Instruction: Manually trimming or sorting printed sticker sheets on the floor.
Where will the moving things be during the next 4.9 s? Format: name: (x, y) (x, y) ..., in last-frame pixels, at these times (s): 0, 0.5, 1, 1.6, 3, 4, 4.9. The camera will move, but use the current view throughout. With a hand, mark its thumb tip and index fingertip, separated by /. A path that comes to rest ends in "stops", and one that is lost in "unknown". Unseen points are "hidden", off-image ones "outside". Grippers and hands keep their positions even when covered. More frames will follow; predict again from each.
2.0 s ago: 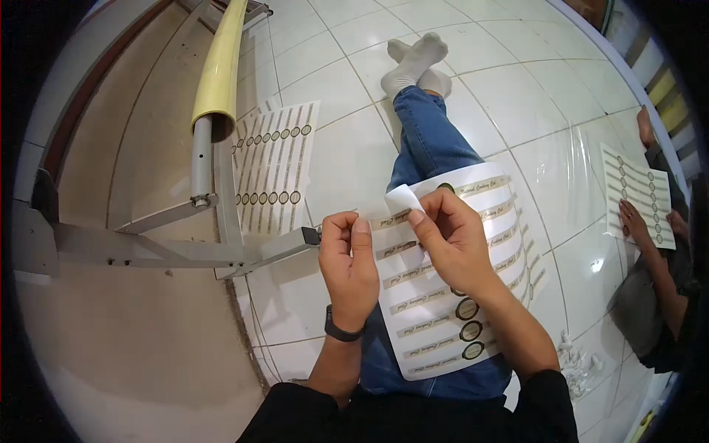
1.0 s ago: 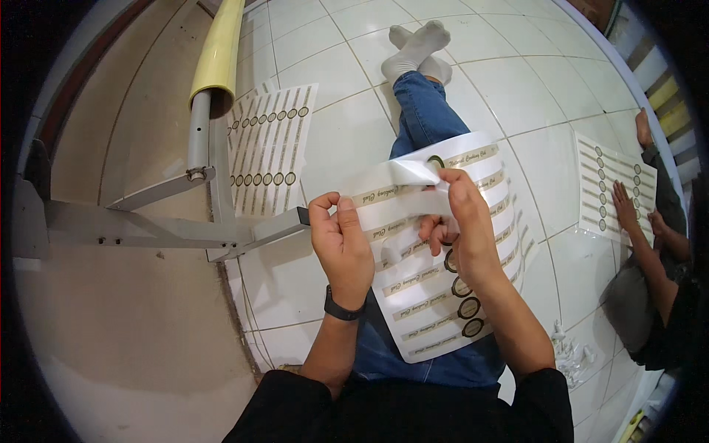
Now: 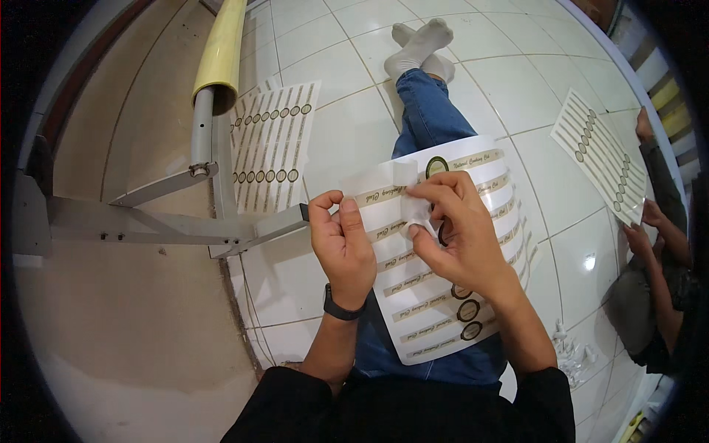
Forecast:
printed sticker sheet: (438, 255) (435, 262) (440, 266) (431, 264) (425, 264) (427, 262) (433, 264)
white sticker waste strip: (414, 202) (417, 202) (422, 214) (428, 217) (464, 206) (492, 205) (512, 209)
left hand: (349, 201)/(346, 194) (339, 206)/(337, 197) (352, 212)/(349, 202) (325, 206)/(322, 199) (312, 205)/(311, 199) (303, 202)/(302, 198) (291, 192)/(292, 188)
right hand: (422, 231)/(419, 190) (429, 240)/(430, 209) (424, 243)/(421, 206) (442, 233)/(446, 225) (506, 205)/(479, 176) (535, 206)/(518, 175) (561, 208)/(547, 178)

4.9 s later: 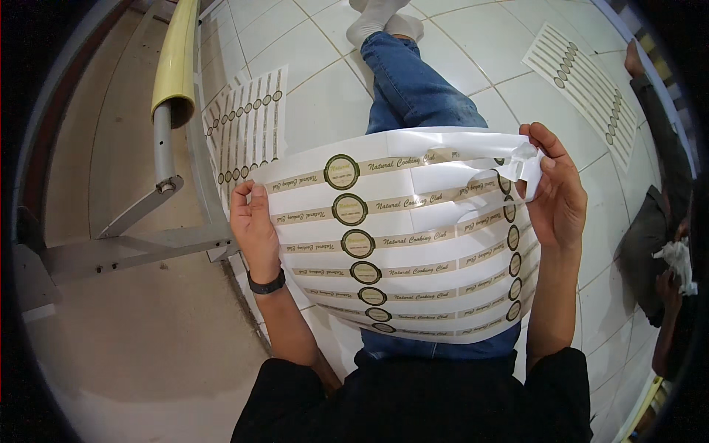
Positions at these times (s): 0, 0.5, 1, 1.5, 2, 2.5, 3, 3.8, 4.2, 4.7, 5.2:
printed sticker sheet: (404, 238) (410, 238) (419, 234) (427, 234) (428, 233) (430, 232) (433, 232) (440, 233) (462, 228) stops
white sticker waste strip: (493, 164) (512, 162) (519, 160) (531, 159) (532, 166) (536, 168) (540, 173) (550, 172) (552, 164) stops
left hand: (256, 186)/(258, 182) (255, 182)/(256, 178) (257, 182)/(258, 181) (254, 184)/(254, 182) (254, 186)/(254, 184) (252, 187)/(254, 186) (251, 189)/(251, 185) (251, 192)/(252, 188) (384, 192)/(380, 162) (441, 185)/(449, 174) (465, 173)/(469, 163)
right hand: (550, 156)/(530, 123) (564, 158)/(545, 124) (573, 161)/(558, 132) (588, 163)/(573, 132) (593, 172)/(582, 141) (602, 172)/(591, 143) (610, 175)/(603, 147) (605, 174)/(603, 143) (610, 175)/(604, 131) (615, 171)/(612, 124) (616, 177)/(613, 128)

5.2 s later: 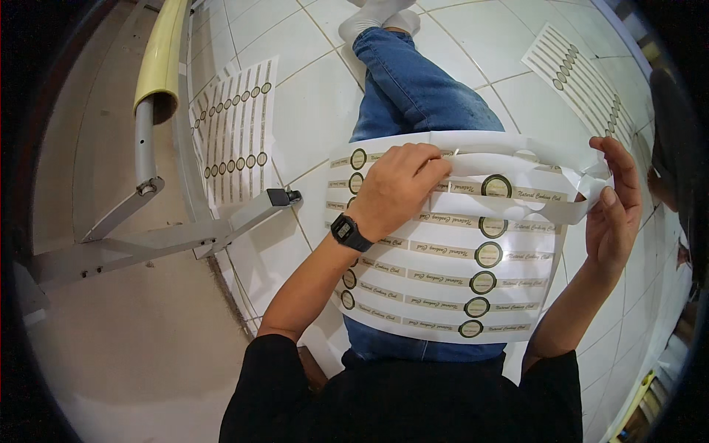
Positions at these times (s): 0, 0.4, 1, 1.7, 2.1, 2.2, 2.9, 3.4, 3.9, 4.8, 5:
printed sticker sheet: (432, 238) (438, 235) (435, 235) (442, 226) (436, 225) (437, 225) (436, 219) (424, 216) (420, 220) stops
white sticker waste strip: (532, 175) (535, 174) (537, 179) (548, 175) (546, 173) (547, 172) (549, 182) (551, 184) (549, 187) stops
left hand: (438, 176)/(442, 166) (424, 173)/(399, 173) (443, 184)/(441, 172) (462, 175)/(463, 148) (459, 149)/(457, 138) (462, 151)/(464, 137) (338, 127)/(345, 139) (294, 131)/(305, 143) (278, 139)/(288, 147) (257, 156)/(265, 161) (252, 157)/(261, 161)
right hand: (603, 192)/(605, 138) (604, 178)/(610, 141) (603, 183)/(607, 148) (605, 195)/(611, 157) (606, 198)/(613, 159) (609, 199)/(616, 160) (608, 209)/(617, 172) (613, 208)/(621, 178) (616, 209)/(623, 183) (621, 207)/(627, 183) (623, 208)/(629, 185)

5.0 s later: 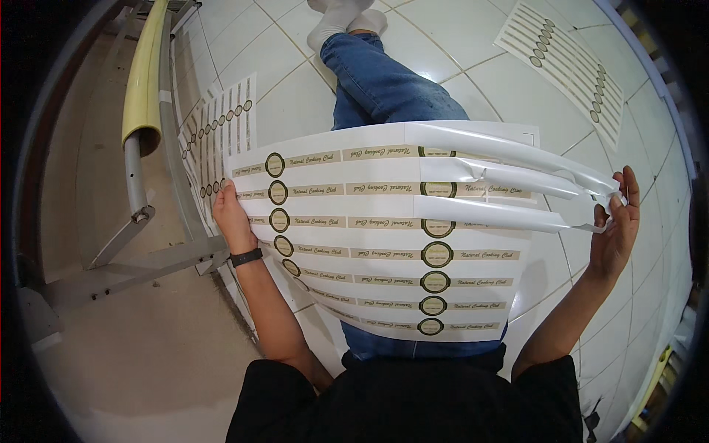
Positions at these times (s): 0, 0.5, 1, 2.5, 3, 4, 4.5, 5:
printed sticker sheet: (359, 233) (354, 227) (352, 229) (358, 227) (359, 236) (356, 236) (347, 253) (373, 199)
white sticker waste strip: (530, 181) (536, 181) (544, 182) (577, 187) (576, 194) (578, 198) (609, 204) (673, 286)
left hand: (227, 180)/(236, 182) (221, 187)/(230, 190) (220, 189)/(229, 192) (215, 194)/(223, 193) (215, 190)/(224, 194) (218, 186)/(225, 192) (218, 182)/(227, 185) (228, 160)/(240, 158)
right hand: (614, 197)/(622, 168) (627, 200)/(633, 175) (634, 202)/(640, 178) (656, 209)/(658, 192) (662, 209)/(664, 194) (669, 216)/(671, 200) (685, 232)/(686, 216) unknown

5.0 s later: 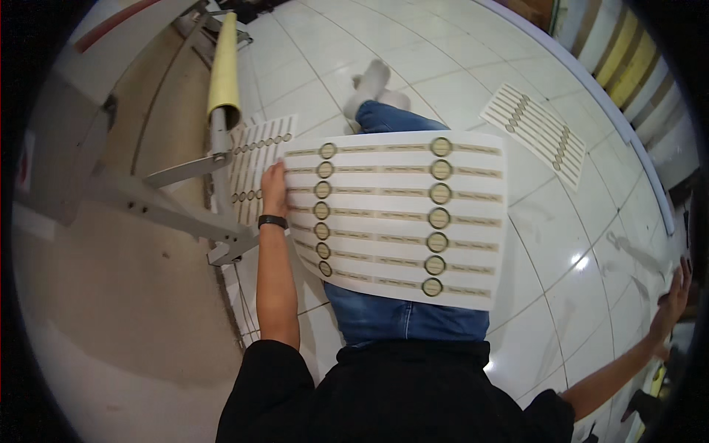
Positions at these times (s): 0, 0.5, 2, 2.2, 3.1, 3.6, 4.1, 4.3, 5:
printed sticker sheet: (382, 216) (375, 198) (367, 142) (382, 146) (371, 148) (352, 149) (355, 160) (333, 156) (334, 146)
white sticker waste strip: (640, 260) (607, 281) (387, 234) stops
printed sticker sheet: (260, 164) hidden (258, 176) (256, 176) (302, 153) (325, 131) stops
printed sticker sheet: hidden hidden (238, 120) (238, 120) (253, 119) (278, 99) stops
left hand: (281, 159)/(287, 163) (268, 127)/(270, 128) (240, 172)/(227, 183) (230, 177)/(220, 196) (272, 150)/(257, 151) (316, 131)/(317, 138) (333, 145)/(331, 133) (344, 170)/(357, 135) (343, 152)/(338, 140)
right hand: (676, 273)/(681, 259) (656, 242)/(659, 220) (412, 175)/(408, 176) (421, 177)/(417, 179) (421, 164)/(416, 157) (396, 166)/(396, 168) (396, 166)/(400, 168) (375, 160)/(375, 157) (397, 157)/(397, 153)

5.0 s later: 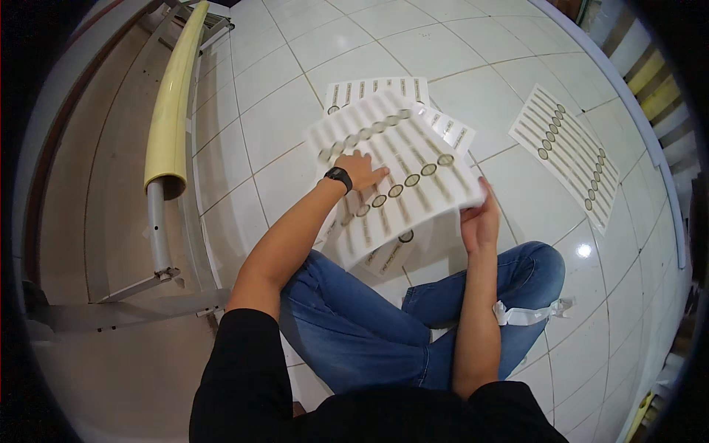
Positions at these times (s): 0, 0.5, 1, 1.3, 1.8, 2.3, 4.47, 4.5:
printed sticker sheet: (388, 172) (376, 186) (360, 169) (348, 166) (340, 167) (319, 163) (346, 150) (347, 149)
printed sticker sheet: (404, 188) (404, 188) (407, 176) (413, 175) (409, 164) (397, 162) (415, 146) (418, 146)
left hand: (383, 177)/(366, 157) (371, 162)/(346, 141) (348, 158)/(312, 140) (320, 154)/(289, 153) (324, 162)/(298, 145) (373, 193)/(369, 156) (320, 191)/(294, 161) (319, 186)/(291, 159)
right hand: (486, 190)/(470, 179) (448, 195)/(464, 193) (409, 231)/(420, 209) (403, 230)/(430, 209) (427, 218)/(450, 203) (437, 214)/(455, 202) (418, 193)/(430, 196) (422, 192)/(438, 188)

